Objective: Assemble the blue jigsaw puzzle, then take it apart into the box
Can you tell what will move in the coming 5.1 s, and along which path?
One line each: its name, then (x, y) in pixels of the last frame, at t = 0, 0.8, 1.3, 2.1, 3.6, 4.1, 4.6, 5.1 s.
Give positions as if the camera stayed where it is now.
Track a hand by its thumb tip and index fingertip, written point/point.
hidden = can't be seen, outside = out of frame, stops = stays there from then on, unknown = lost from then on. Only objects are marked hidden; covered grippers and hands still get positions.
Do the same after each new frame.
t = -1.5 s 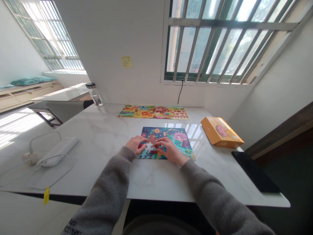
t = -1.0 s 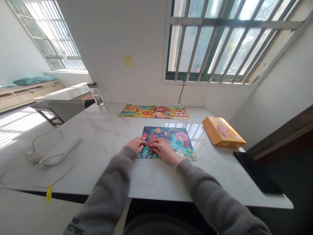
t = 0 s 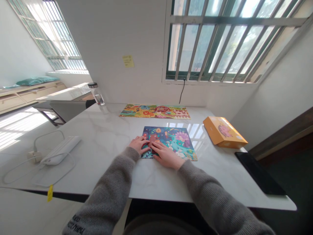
blue jigsaw puzzle: (168, 142) (168, 142) (166, 142) (157, 134) (156, 130) stops
orange puzzle box: (224, 133) (224, 133) (224, 133) (224, 133) (224, 133) (223, 132) (205, 130) (192, 128)
left hand: (149, 149)/(149, 142) (152, 154)/(153, 146) (145, 158)/(147, 151) (130, 144)/(135, 142) (131, 141)/(133, 137) (132, 142)/(134, 139) stops
right hand: (153, 156)/(149, 146) (174, 155)/(169, 150) (197, 163)/(190, 156) (181, 156)/(176, 147) (190, 144)/(187, 137) (221, 134)/(225, 130) (200, 135)/(203, 129) (187, 135)/(191, 127)

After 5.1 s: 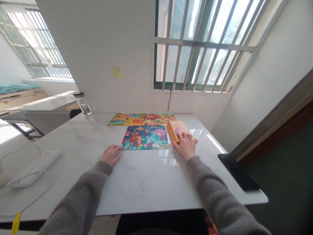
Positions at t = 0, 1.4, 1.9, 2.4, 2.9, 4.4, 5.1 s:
blue jigsaw puzzle: (145, 138) (145, 138) (145, 138) (145, 138) (145, 138) (146, 137) (144, 144)
left hand: (121, 153)/(123, 149) (153, 164)/(155, 165) (150, 165)/(154, 163) (152, 166)/(155, 165) (152, 166)/(155, 165) (130, 151)/(132, 147) (121, 156)/(119, 151)
right hand: (175, 141)/(178, 133) (161, 167)/(156, 163) (160, 169)/(154, 163) (166, 157)/(161, 157) (164, 158)/(160, 158) (167, 157)/(163, 153) (167, 165)/(164, 159)

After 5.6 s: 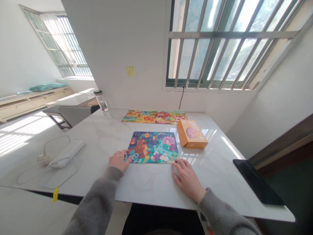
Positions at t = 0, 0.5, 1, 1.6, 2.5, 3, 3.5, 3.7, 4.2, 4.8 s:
left hand: (130, 156)/(128, 153) (132, 157)/(132, 153) (136, 140)/(136, 137) (134, 160)/(134, 155) (147, 162)/(144, 154) (170, 162)/(167, 159) (171, 158)/(168, 158) stops
right hand: (176, 172)/(172, 165) (175, 163)/(173, 156) (171, 172)/(167, 165) (167, 152)/(167, 145) (171, 150)/(169, 144) (177, 148)/(174, 143) (174, 151)/(170, 150) (181, 151)/(178, 145) (179, 147)/(179, 138) (210, 139)/(221, 128)

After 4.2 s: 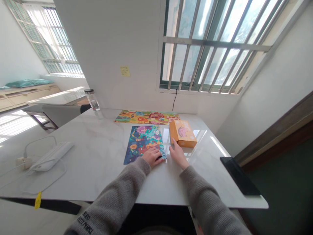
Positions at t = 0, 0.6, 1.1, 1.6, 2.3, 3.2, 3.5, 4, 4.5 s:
stack of jigsaw pieces: hidden hidden hidden hidden hidden (159, 152) (158, 153) (163, 156) (162, 172)
left hand: (164, 159)/(161, 158) (164, 159)/(161, 157) (163, 160)/(162, 157) (163, 159)/(161, 158) (159, 162)/(160, 155) (158, 151)/(157, 152) (152, 151)/(151, 152) (154, 157)/(155, 152) (153, 154)/(156, 155)
right hand: (172, 147)/(172, 139) (200, 138)/(210, 128) (185, 149)/(189, 144) (180, 149)/(185, 146) (174, 152)/(172, 148) (161, 153)/(159, 151) (161, 152)/(158, 147) (165, 157)/(161, 154) (160, 156)/(156, 151)

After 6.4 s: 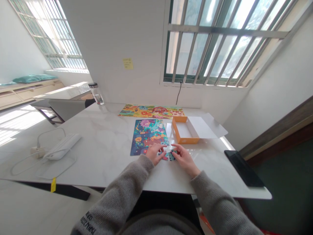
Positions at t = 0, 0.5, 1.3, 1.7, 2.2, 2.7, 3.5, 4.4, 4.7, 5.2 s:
stack of jigsaw pieces: (170, 155) (161, 154) (160, 157) (154, 154) (154, 154) (156, 149) (156, 154) (155, 156) (143, 157) (146, 157)
left hand: (165, 153)/(167, 148) (155, 155)/(154, 154) (156, 159)/(156, 158) (152, 157)/(154, 149) (152, 158)/(154, 151) (154, 153)/(152, 153) (155, 156)/(153, 156) (155, 158)/(155, 155) (142, 159)/(144, 155) (144, 161)/(146, 157)
right hand: (172, 152)/(171, 146) (165, 158)/(168, 153) (170, 150)/(165, 149) (167, 143)/(166, 139) (167, 139)/(168, 135) (163, 149)/(163, 142) (162, 146)/(162, 142) (161, 152)/(160, 152) (162, 149)/(158, 146) (161, 142)/(160, 140)

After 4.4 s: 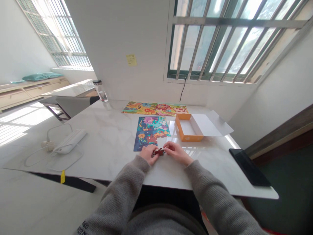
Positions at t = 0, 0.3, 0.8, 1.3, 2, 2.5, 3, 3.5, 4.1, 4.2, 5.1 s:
stack of jigsaw pieces: (158, 152) (147, 153) (149, 153) (150, 153) (150, 153) (149, 154) (150, 154) (156, 143) (159, 143) stops
red and navy jigsaw piece: hidden hidden hidden hidden hidden (161, 146) (162, 145) (171, 155) (171, 155) (171, 155) (174, 152)
left hand: (158, 155)/(159, 152) (146, 155)/(147, 151) (148, 157)/(149, 153) (149, 157)/(152, 148) (149, 156)/(151, 150) (149, 156)/(151, 151) (149, 156)/(151, 151) (156, 146)/(155, 147) (159, 147)/(159, 143) stops
right hand: (164, 149)/(164, 149) (165, 145)/(161, 143) (165, 139)/(164, 137) (157, 138)/(158, 134) (156, 144)/(155, 140) (159, 142)/(155, 139) (160, 137)/(157, 136) (167, 141)/(167, 135) (164, 144)/(164, 143) (166, 142)/(164, 140) (175, 154)/(169, 148)

